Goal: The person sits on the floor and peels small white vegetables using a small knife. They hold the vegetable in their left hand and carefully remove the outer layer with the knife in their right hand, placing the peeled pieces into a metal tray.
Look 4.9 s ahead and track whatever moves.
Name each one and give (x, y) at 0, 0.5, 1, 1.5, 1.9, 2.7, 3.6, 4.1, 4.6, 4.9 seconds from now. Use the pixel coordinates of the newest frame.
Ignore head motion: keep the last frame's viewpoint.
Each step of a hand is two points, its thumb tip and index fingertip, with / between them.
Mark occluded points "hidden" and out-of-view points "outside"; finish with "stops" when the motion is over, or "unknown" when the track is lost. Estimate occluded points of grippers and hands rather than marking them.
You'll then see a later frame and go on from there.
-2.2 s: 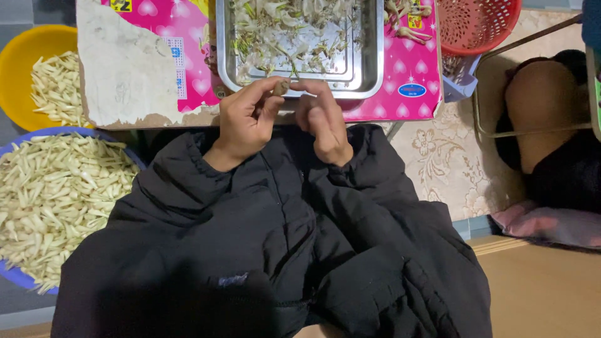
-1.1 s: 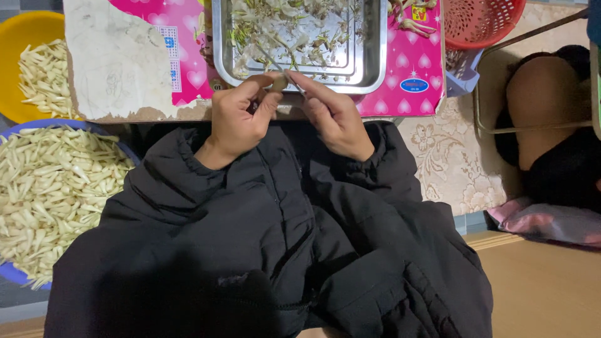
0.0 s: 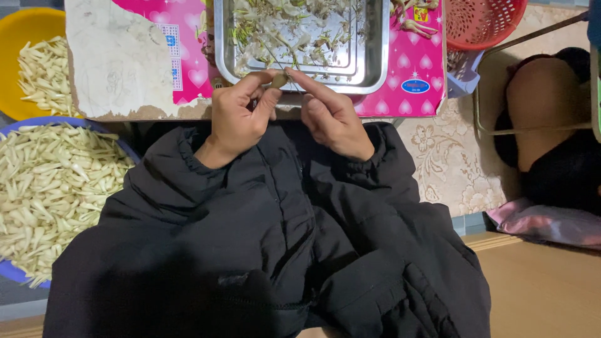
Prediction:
small knife with yellow handle: hidden (284, 90) (287, 88) (284, 88) (286, 85) (325, 51) (296, 98) (297, 97) (293, 90) (294, 89)
left hand: (277, 86)/(280, 80) (278, 89)/(283, 78) (274, 84)/(272, 92) (273, 85)/(267, 104) (278, 88)/(273, 102) (283, 94)/(286, 79) (278, 89)/(271, 110) (283, 87)/(273, 112) (284, 93)/(280, 106) (283, 98)/(281, 105)
right hand: (310, 102)/(290, 74) (302, 110)/(296, 63) (302, 109)/(294, 72) (298, 108)/(290, 74) (299, 105)/(292, 77) (333, 83)/(334, 47) (311, 114)/(295, 78) (308, 110)/(290, 74) (309, 109)/(295, 80) (304, 105)/(294, 79)

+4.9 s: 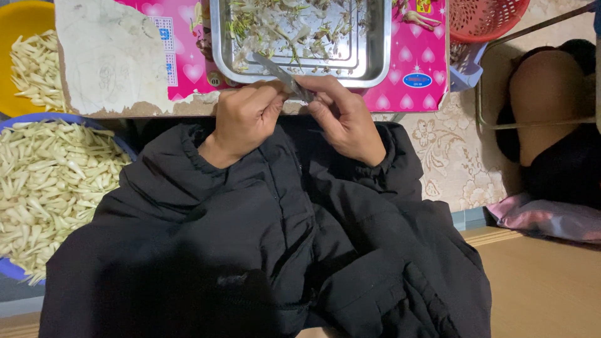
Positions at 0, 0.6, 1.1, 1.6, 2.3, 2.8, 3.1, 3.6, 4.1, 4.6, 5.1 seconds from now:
small knife with yellow handle: (292, 84) (317, 58) (284, 93) (285, 92) (283, 88) (283, 86) (285, 85) (283, 79) (286, 88) (289, 98) (289, 100)
left hand: (281, 94)/(279, 101) (280, 88)/(281, 77) (277, 88)/(273, 93) (281, 86)/(276, 94) (283, 89)/(275, 97) (288, 101)/(279, 95) (286, 95)/(279, 95) (288, 91)/(286, 99) (286, 96)/(282, 91) (286, 90)/(278, 99) (285, 90)/(279, 100)
right hand: (303, 102)/(292, 74) (329, 86)/(322, 49) (302, 114)/(290, 71) (300, 112)/(288, 73) (296, 112)/(285, 77) (299, 105)/(285, 80) (298, 106)/(287, 74) (299, 100)/(292, 77) (319, 100)/(314, 57) (305, 116)/(289, 78) (305, 117)/(288, 80)

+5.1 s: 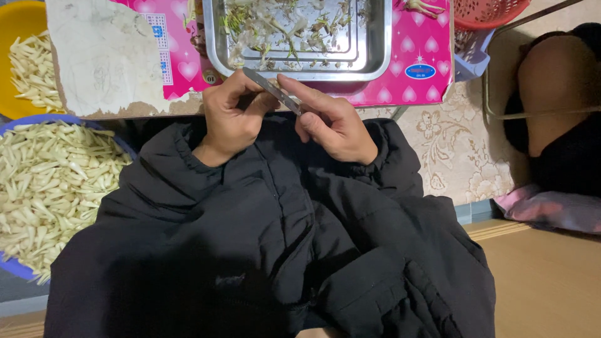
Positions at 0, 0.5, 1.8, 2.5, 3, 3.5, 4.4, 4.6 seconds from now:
small knife with yellow handle: (283, 97) (280, 93) (339, 42) (290, 91) (289, 92) (295, 77) (292, 72) (290, 95)
left hand: (279, 86)/(273, 97) (267, 83)/(272, 100) (274, 91)/(277, 80) (274, 86)/(280, 96) (274, 83)/(280, 99) (278, 87)/(282, 90) (281, 96)/(280, 88) (280, 90)/(278, 97)
right hand: (300, 114)/(281, 76) (296, 113)/(276, 78) (341, 72)/(350, 29) (305, 110)/(293, 72) (305, 110)/(292, 74) (310, 98)/(296, 62) (311, 99)/(287, 66) (313, 111)/(291, 68)

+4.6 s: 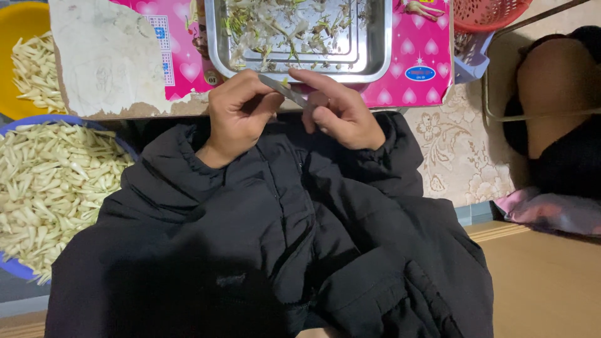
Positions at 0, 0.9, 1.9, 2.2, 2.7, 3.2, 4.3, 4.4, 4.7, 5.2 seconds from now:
small white shallot bulb: (285, 85) (287, 91) hidden hidden (269, 83) (267, 82) (274, 100) (274, 100) (275, 101) (268, 89)
small knife with yellow handle: (292, 95) (291, 99) (278, 101) (277, 93) (309, 56) (350, 10) (270, 90) (270, 87) (274, 86) (278, 91)
left hand: (282, 90)/(279, 96) (286, 92)/(284, 87) (292, 96)/(288, 100) (291, 93)/(288, 95) (272, 89)/(275, 79) (268, 87)/(276, 75) (269, 85)/(272, 78) (268, 84)/(271, 79) (268, 86)/(274, 77) (275, 88)/(263, 83)
right hand: (315, 110)/(293, 68) (307, 114)/(289, 86) (295, 112)/(289, 96) (296, 107)/(293, 97) (328, 32)/(313, 2) (350, 21)/outside (292, 111)/(271, 78) (292, 110)/(271, 79) (292, 107)/(272, 76) (296, 108)/(276, 77)

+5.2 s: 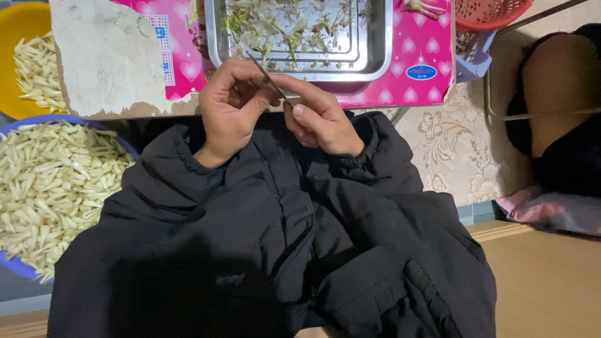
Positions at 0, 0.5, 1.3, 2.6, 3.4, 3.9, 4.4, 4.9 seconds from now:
small white shallot bulb: (268, 89) (261, 76) (257, 74) (255, 75) (252, 77) (253, 78) (256, 82) (250, 81)
small knife with yellow handle: (278, 90) (287, 78) (280, 99) (282, 104) hidden hidden (279, 95) (280, 98)
left hand: (275, 88)/(262, 83) (266, 85)/(266, 67) (258, 81)/(257, 59) (257, 79)/(261, 64) (260, 83)/(249, 71) (262, 85)/(251, 72) (263, 89)/(251, 70) (257, 84)/(253, 74)
right hand: (296, 108)/(276, 76) (304, 103)/(287, 65) (293, 119)/(274, 85) (300, 124)/(279, 92) (282, 109)/(263, 76) (292, 115)/(268, 82) (286, 104)/(267, 72) (290, 106)/(270, 77)

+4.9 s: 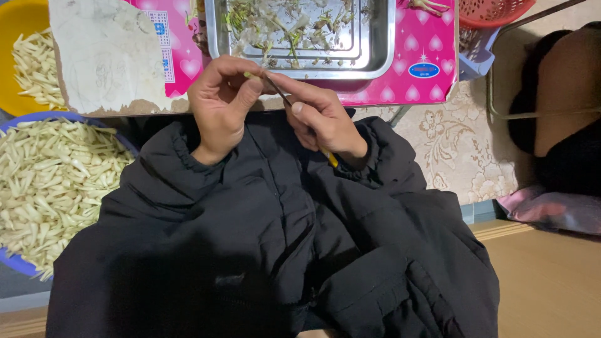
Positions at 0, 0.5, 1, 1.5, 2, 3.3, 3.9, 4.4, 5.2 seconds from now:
small knife with yellow handle: (283, 96) (330, 154) (334, 154) (277, 106) (277, 103) hidden (281, 105) (281, 96) (285, 96)
left hand: (259, 81)/(256, 70) (253, 76)/(257, 59) (257, 78)/(259, 66) (264, 87)/(257, 70) (266, 86)/(257, 73) (265, 85)/(260, 74) (264, 87)/(254, 77) (260, 82)/(257, 72) (267, 91)/(255, 78)
right hand: (292, 104)/(272, 74) (312, 89)/(301, 53) (311, 86)/(313, 37) (285, 119)/(267, 76) (286, 115)/(269, 81) (287, 111)/(269, 83) (285, 114)/(270, 80) (290, 109)/(270, 77) (295, 106)/(275, 74)

